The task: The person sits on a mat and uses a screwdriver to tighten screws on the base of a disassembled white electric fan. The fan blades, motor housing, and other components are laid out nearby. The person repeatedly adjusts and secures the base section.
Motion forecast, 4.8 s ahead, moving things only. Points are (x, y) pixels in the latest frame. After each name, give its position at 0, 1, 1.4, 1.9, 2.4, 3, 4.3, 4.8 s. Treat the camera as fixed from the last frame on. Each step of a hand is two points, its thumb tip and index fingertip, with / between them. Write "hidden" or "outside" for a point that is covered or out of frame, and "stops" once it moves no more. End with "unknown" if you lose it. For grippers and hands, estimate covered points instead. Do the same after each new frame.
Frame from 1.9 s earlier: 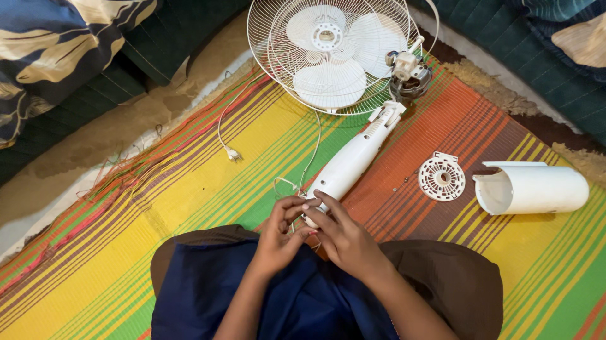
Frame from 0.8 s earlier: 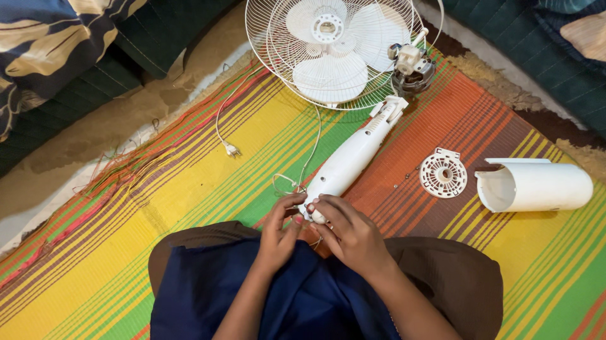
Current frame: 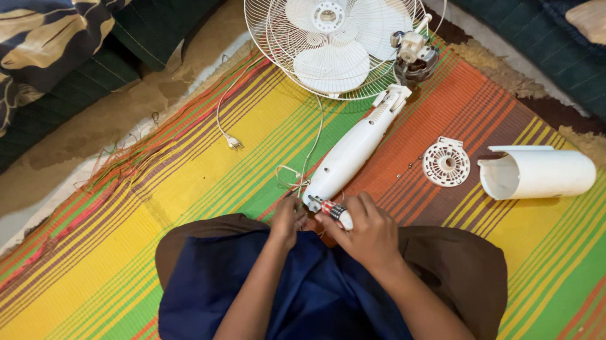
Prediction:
flag-patterned screwdriver: (331, 210) (326, 205) (325, 206) (324, 204) (318, 198) (314, 195) (335, 219) (331, 212)
left hand: (294, 197)/(297, 204) (298, 188)/(307, 189) (294, 186)/(302, 186) (295, 186)/(304, 189) (292, 184)/(310, 189) (304, 193)/(312, 187) (317, 201)/(308, 186) (316, 202)/(306, 187)
right hand: (321, 217)/(344, 207) (337, 224)/(340, 209) (335, 225)/(336, 210) (328, 221)/(335, 208) (317, 209)/(338, 202) (314, 203)/(328, 197) (336, 235)/(348, 224) (339, 238)/(340, 216)

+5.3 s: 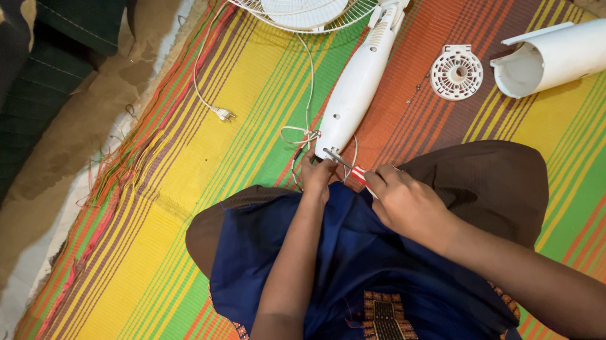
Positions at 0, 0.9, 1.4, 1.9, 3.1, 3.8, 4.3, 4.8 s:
flag-patterned screwdriver: (360, 175) (363, 179) (363, 181) (364, 178) (353, 169) (353, 169) (373, 174) (377, 176)
white fan stand column: (359, 78) (355, 81) (355, 81) (355, 81) (360, 85) (361, 84) (362, 81) (370, 89)
left hand: (332, 162)/(315, 149) (376, 181)/(369, 174) (383, 182)/(370, 176) (384, 183)/(367, 169) (329, 167)/(323, 153) (312, 162)/(318, 154) (317, 158)/(316, 154) (342, 159)/(335, 150)
right hand: (378, 198)/(372, 177) (378, 213)/(379, 186) (370, 192)/(387, 178) (370, 197)/(390, 178) (375, 191)/(369, 169) (375, 193)/(367, 172) (395, 199)/(400, 177) (396, 195)/(395, 174)

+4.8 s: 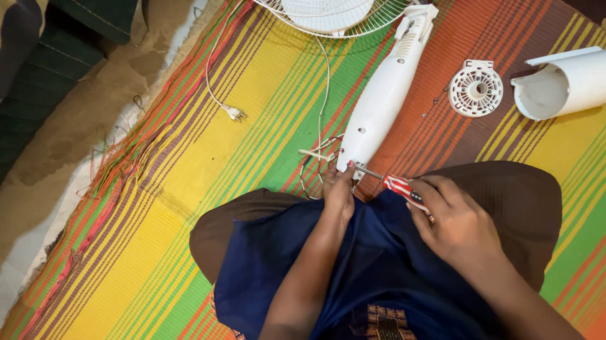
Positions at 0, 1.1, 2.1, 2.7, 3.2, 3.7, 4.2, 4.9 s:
flag-patterned screwdriver: (394, 185) (406, 166) (357, 179) (365, 183) (443, 112) (430, 73) (418, 36) (411, 92)
white fan stand column: (385, 93) (386, 79) (381, 77) (385, 79) (390, 76) (375, 83) (369, 60) (364, 61)
metal fan motor: hidden hidden (534, 6) (537, 13) outside outside outside outside
left hand: (352, 163)/(345, 152) (373, 162)/(355, 139) (337, 130)/(323, 91) (340, 132)/(327, 98) (346, 131)/(332, 101) (340, 138)/(324, 104) (332, 134)/(315, 110) (333, 133)/(315, 111)
right hand: (413, 205)/(413, 184) (436, 193)/(440, 163) (383, 193)/(362, 202) (370, 212)/(376, 196) (419, 115)/(422, 123) (406, 75)/(408, 80) (390, 54)/(403, 52) (416, 114)/(424, 78)

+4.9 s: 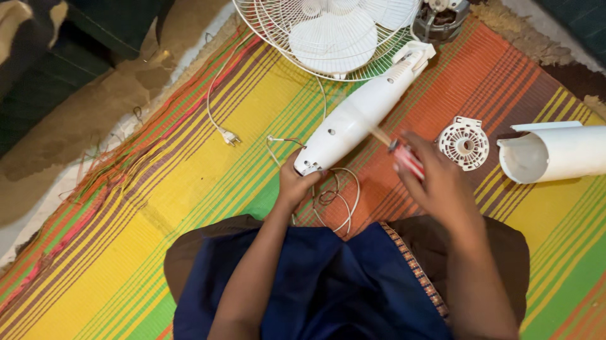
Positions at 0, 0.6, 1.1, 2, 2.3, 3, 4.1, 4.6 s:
flag-patterned screwdriver: (396, 148) (350, 191) (330, 186) (350, 203) (341, 190) (329, 192) (331, 192) (340, 189)
metal fan motor: (440, 18) (424, 31) stops
right hand: (399, 168)/(409, 137) (372, 207)/(363, 187) (348, 204)/(348, 190) (344, 199)/(344, 199) (367, 218)/(359, 188) (356, 224)/(343, 195) (357, 224)/(357, 194) (353, 207)/(376, 189)

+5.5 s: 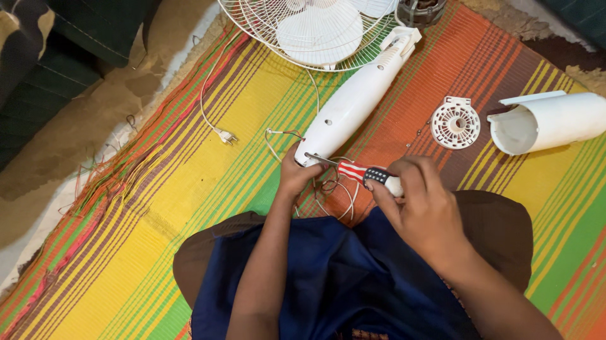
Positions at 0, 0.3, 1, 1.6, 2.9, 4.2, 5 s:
flag-patterned screwdriver: (356, 172) (353, 173) (356, 176) (355, 180) (356, 186) (350, 184) (352, 171)
right hand: (372, 184)/(393, 172) (368, 189)/(387, 182) (376, 190)/(402, 184) (382, 209)/(390, 185) (380, 210)/(399, 202) (368, 212)/(371, 187) (370, 171)/(397, 176)

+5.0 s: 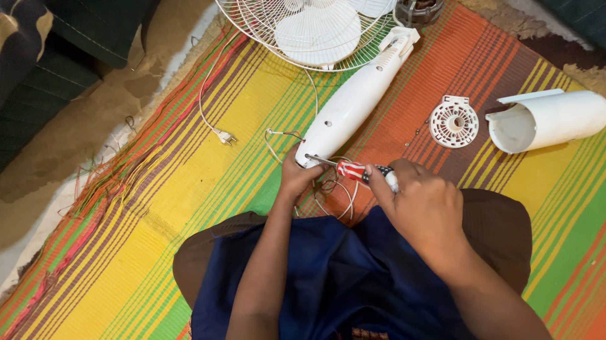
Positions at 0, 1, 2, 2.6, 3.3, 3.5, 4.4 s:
flag-patterned screwdriver: (353, 171) (359, 182) (350, 194) (354, 188) (352, 185) (353, 182) (345, 174)
right hand: (371, 172)/(398, 176) (376, 195)/(391, 174) (365, 231)/(369, 200) (377, 220)/(377, 193) (378, 218)/(370, 196) (384, 214)/(373, 194) (387, 209)/(358, 184)

